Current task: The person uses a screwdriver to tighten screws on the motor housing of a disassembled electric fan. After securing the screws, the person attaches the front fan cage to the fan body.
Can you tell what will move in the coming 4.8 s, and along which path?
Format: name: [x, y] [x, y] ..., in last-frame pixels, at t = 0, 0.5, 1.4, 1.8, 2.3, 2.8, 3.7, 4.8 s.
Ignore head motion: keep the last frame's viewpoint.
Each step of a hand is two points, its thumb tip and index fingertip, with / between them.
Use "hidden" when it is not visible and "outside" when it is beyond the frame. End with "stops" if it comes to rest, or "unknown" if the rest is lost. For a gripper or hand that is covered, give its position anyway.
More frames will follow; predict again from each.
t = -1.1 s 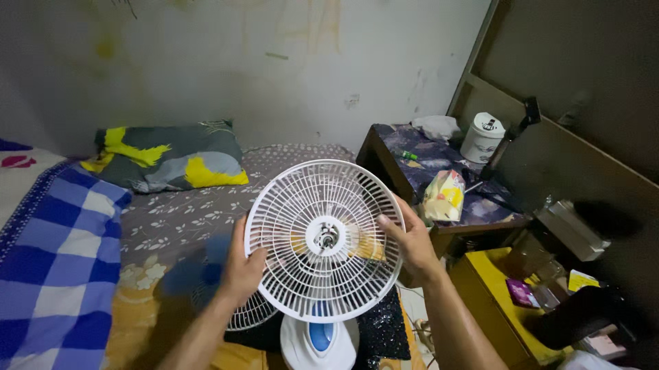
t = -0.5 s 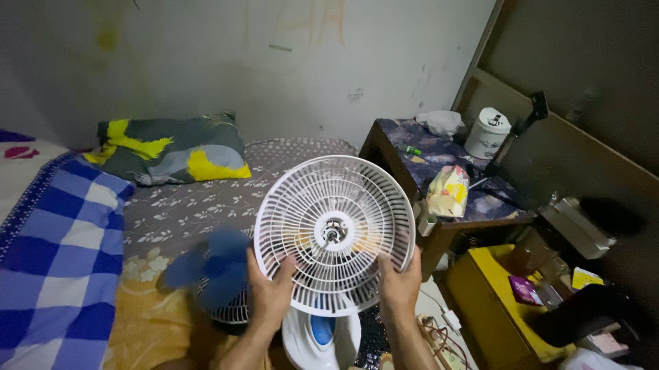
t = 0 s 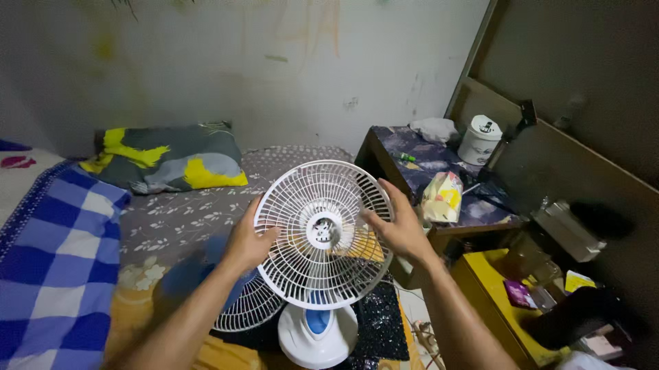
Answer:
white round fan cage: [324, 233] [326, 242] [329, 245] [334, 242] [333, 241] [331, 237] [337, 251] [325, 212]
white and blue fan body: [318, 305] [318, 305] [318, 305] [318, 305] [318, 305] [318, 305] [318, 305] [291, 245]
left hand: [276, 230]/[262, 195] [278, 217]/[272, 186] [255, 206]/[285, 213] [278, 232]/[292, 231] [281, 223]/[289, 204] [273, 216]/[292, 213] [259, 234]/[296, 243] [290, 199]/[308, 200]
right hand: [366, 211]/[384, 179] [386, 229]/[384, 214] [388, 246]/[390, 231] [388, 256]/[396, 240] [389, 234]/[406, 189] [392, 224]/[400, 186] [388, 252]/[400, 228] [379, 206]/[389, 183]

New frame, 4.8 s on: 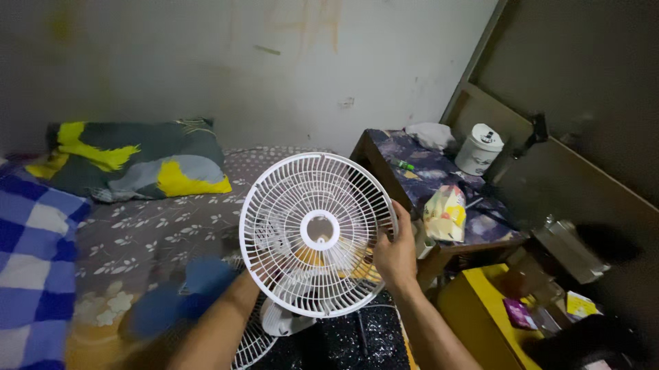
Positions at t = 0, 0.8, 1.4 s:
white round fan cage: [319, 233] [321, 249] [324, 261]
white and blue fan body: [281, 286] [326, 339] [319, 348]
left hand: [278, 214]/[298, 214] [296, 269]/[319, 268] [289, 275]/[312, 272]
right hand: [380, 227]/[392, 201] [394, 255]/[403, 200] [390, 275]/[409, 222]

